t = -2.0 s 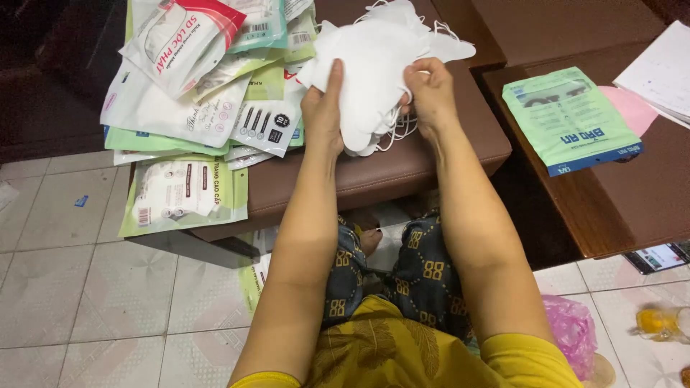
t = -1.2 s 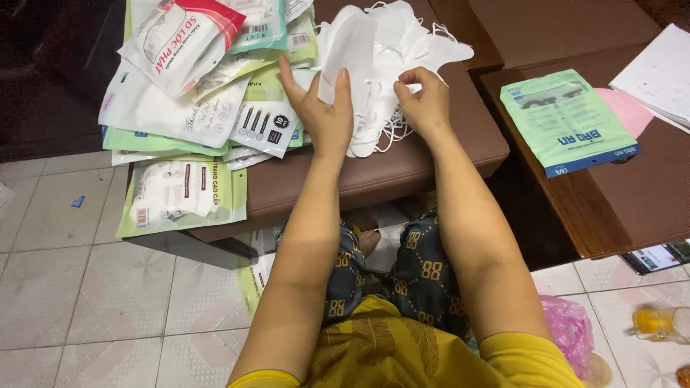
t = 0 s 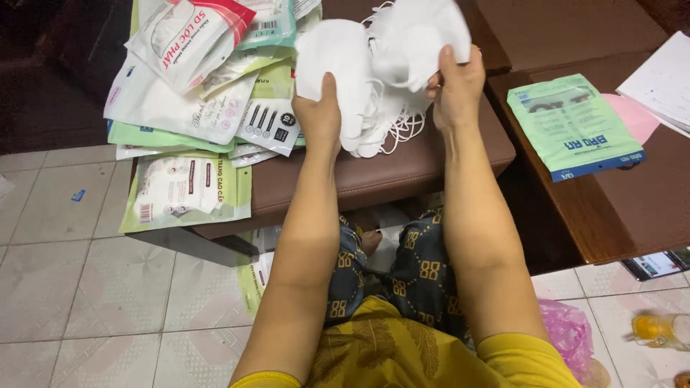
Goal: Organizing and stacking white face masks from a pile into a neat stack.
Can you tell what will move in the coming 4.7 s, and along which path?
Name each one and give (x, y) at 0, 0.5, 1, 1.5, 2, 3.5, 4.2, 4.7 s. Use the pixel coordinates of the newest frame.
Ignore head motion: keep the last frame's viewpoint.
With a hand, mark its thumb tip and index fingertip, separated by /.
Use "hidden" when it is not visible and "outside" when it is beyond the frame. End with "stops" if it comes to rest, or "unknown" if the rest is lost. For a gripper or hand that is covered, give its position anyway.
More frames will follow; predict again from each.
stack of white face masks: (334, 75) (367, 84) (370, 91) (377, 80) (270, 64) (329, 63) (319, 63) (363, 79)
red and white mask packet: (190, 39) (190, 39) (190, 39) (190, 39) (181, 39) (150, 70) stops
white face mask: (423, 43) (378, 72) (376, 83) (382, 69) (267, 62) (331, 60) (321, 58) hidden
white face mask: hidden hidden hidden hidden (359, 96) (389, 80) (413, 43) (374, 69)
left hand: (328, 80)/(321, 73) (357, 85)/(352, 77) (372, 91)/(319, 61) (376, 89)/(376, 78) (301, 76)/(259, 65) (321, 85)/(273, 50) (322, 78)/(318, 63) (342, 74)/(357, 91)
right hand: (446, 47)/(448, 41) (388, 72)/(412, 56) (386, 92)/(397, 59) (393, 83)/(403, 51) (364, 104)/(370, 82) (378, 116)/(388, 78) (452, 51)/(456, 47) (421, 53)/(424, 55)

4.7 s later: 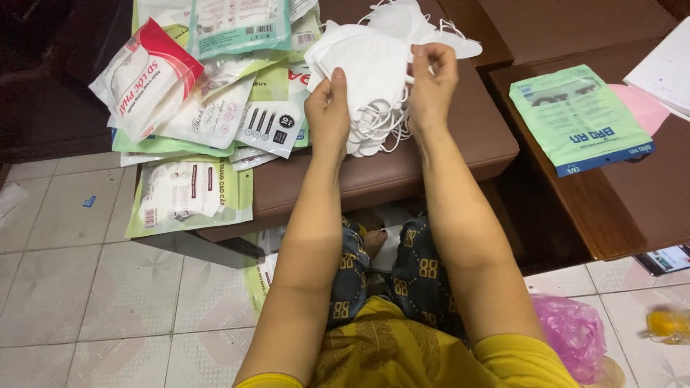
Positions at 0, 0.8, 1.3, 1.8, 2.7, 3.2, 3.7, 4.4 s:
stack of white face masks: (358, 78) (351, 76) (363, 83) (306, 58) (304, 59) (324, 75) (341, 77) (329, 71)
white face mask: (369, 67) (351, 69) hidden hidden hidden hidden hidden hidden
white face mask: hidden (412, 50) (379, 72) (317, 44) (317, 49) (332, 62) hidden hidden
white face mask: hidden hidden hidden (379, 91) (393, 73) (410, 63) (343, 75) (327, 70)
left hand: (337, 74)/(353, 90) (338, 82)/(338, 73) (352, 75)/(349, 68) (298, 79)/(288, 63) (306, 79)/(291, 60) (309, 67)/(314, 65) (328, 78)/(326, 82) (314, 74)/(314, 72)
right hand: (416, 49)/(420, 51) (451, 46)/(452, 45) (417, 60)/(421, 55) (384, 105)/(390, 92) (417, 78)/(421, 67) (426, 60)/(421, 47) (386, 64)/(386, 56) (384, 112)/(395, 80)

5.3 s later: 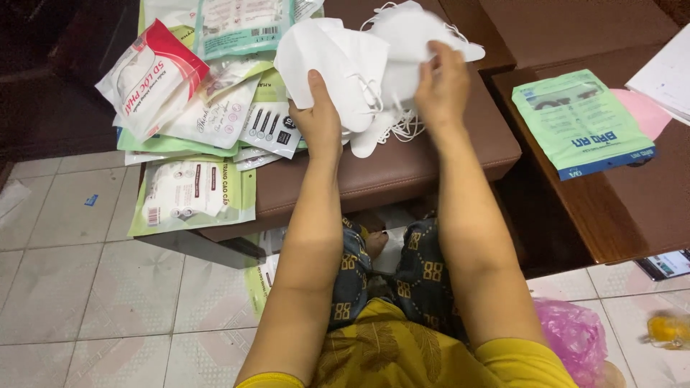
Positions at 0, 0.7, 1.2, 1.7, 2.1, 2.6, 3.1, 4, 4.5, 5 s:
stack of white face masks: (329, 71) (325, 72) (361, 87) (330, 71) (332, 71) (344, 79) (370, 84) (314, 64) (322, 70) (345, 82)
white face mask: (412, 48) (439, 49) (367, 79) (330, 62) (332, 62) (343, 69) hidden hidden hidden hidden
white face mask: hidden hidden hidden (395, 88) (395, 83) (457, 34) (381, 69) (313, 56) (322, 61) hidden
white face mask: hidden hidden hidden hidden hidden hidden hidden (389, 91) (389, 89) (375, 76)
left hand: (313, 77)/(310, 76) (312, 77)/(304, 74) (363, 84)/(352, 79) (320, 76)/(312, 73) (322, 76)/(315, 73) (337, 83)/(331, 84) (361, 81)/(343, 76) (313, 79)/(305, 74) (319, 81)/(308, 81) (334, 78)/(333, 77)
right hand: (428, 67)/(429, 44) (471, 39)/(478, 19) (395, 83)/(387, 73) (389, 111)/(398, 86) (399, 96)/(401, 78) (477, 43)/(474, 40) (411, 73)/(415, 68) (394, 106)/(413, 85) (418, 85)/(422, 84) (412, 79)/(413, 73)

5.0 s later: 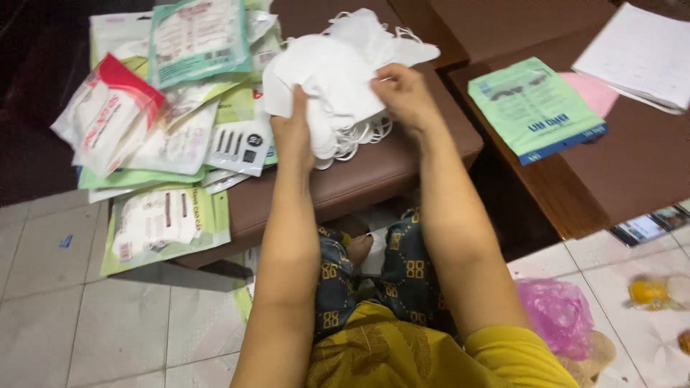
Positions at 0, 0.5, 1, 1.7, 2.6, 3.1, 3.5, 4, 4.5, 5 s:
stack of white face masks: (307, 92) (297, 100) (312, 94) (309, 96) (311, 94) (311, 94) (297, 91) (297, 80) (307, 93) (296, 85)
white face mask: (336, 84) (300, 91) (312, 90) hidden hidden hidden hidden hidden hidden hidden
white face mask: hidden (356, 86) (347, 87) (361, 62) (314, 89) (315, 89) (299, 85) hidden hidden hidden
white face mask: hidden hidden hidden hidden (354, 86) (353, 85) (344, 59) (404, 79) (308, 82) (294, 76)
left hand: (294, 89)/(295, 87) (288, 103)/(244, 77) (290, 101)/(291, 88) (289, 87)/(287, 90) (287, 100)/(278, 82) (290, 104)/(297, 90) (274, 100)/(275, 87) (285, 79)/(290, 82) (294, 88)/(288, 85) (286, 93)/(265, 64)
right hand: (372, 84)/(373, 78) (354, 109)/(366, 94) (344, 117)/(353, 105) (376, 63)/(374, 56) (340, 116)/(340, 107) (340, 112)/(340, 109) (373, 79)/(366, 76) (416, 64)/(414, 53) (351, 84)/(348, 76) (354, 96)/(354, 92)

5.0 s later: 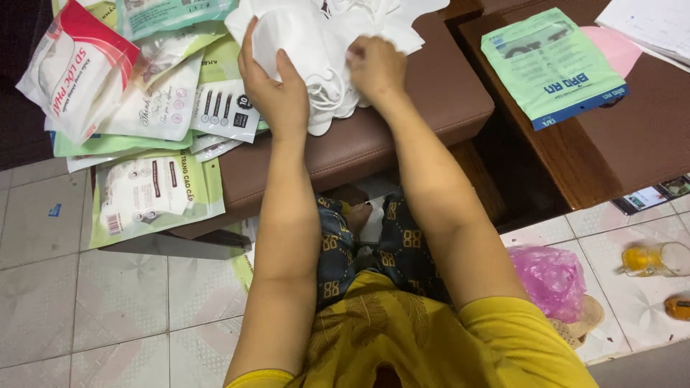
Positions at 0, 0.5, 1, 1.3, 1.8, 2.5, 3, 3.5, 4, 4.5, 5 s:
stack of white face masks: (291, 48) (313, 53) (275, 45) (272, 43) (264, 42) (296, 56) (293, 55) (292, 56) (286, 54) (312, 64) (309, 58)
white face mask: (347, 48) (319, 39) (271, 38) (267, 35) (261, 31) hidden hidden hidden hidden hidden hidden
white face mask: hidden hidden (345, 45) (345, 45) (336, 54) (298, 47) (288, 45) (286, 49) (281, 46) hidden hidden
white face mask: hidden hidden hidden hidden hidden hidden (344, 40) (340, 40) outside (372, 29) (362, 31)
left hand: (280, 58)/(254, 24) (290, 42)/(290, 41) (264, 48)/(253, 48) (262, 49)/(250, 47) (255, 52)/(241, 53) (284, 61)/(264, 51) (267, 60)/(247, 53) (268, 60)/(251, 50) (266, 61)/(234, 49) (294, 80)/(290, 50) (297, 69)/(266, 38)
right hand: (356, 58)/(356, 53) (351, 41)/(353, 30) (348, 81)/(344, 66) (345, 81)/(347, 56) (358, 64)/(355, 49) (335, 50)/(331, 39) (339, 71)/(338, 68) (339, 66)/(344, 43) (403, 8)/outside (415, 19)/(417, 5) (391, 24)/(386, 13)

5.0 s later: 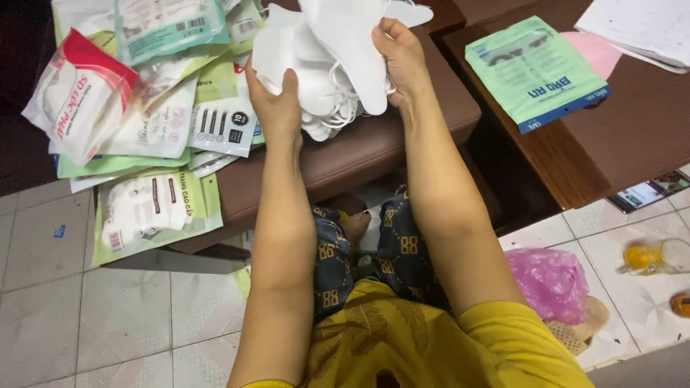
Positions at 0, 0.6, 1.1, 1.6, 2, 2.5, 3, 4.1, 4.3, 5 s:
stack of white face masks: (302, 67) (314, 63) (310, 64) (315, 64) (316, 70) (314, 68) (322, 83) (329, 69) (335, 64) (344, 64)
white face mask: (350, 41) (333, 56) (331, 58) (327, 56) (324, 63) (319, 61) hidden hidden hidden hidden
left hand: (291, 78)/(261, 51) (301, 66)/(262, 38) (290, 72)/(261, 40) (289, 72)/(258, 40) (286, 56)/(276, 46) (296, 73)/(271, 59) (296, 68)/(270, 54) (308, 62)/(282, 35) (306, 65)/(276, 31) (313, 69)/(289, 38)
right hand: (376, 34)/(372, 23) (358, 46)/(354, 41) (359, 45)/(356, 43) (371, 36)/(369, 37) (339, 52)/(358, 27) (373, 55)/(368, 4) (335, 92)/(336, 64) (348, 117)/(349, 86) (349, 116)/(346, 79) (347, 100)/(345, 64)

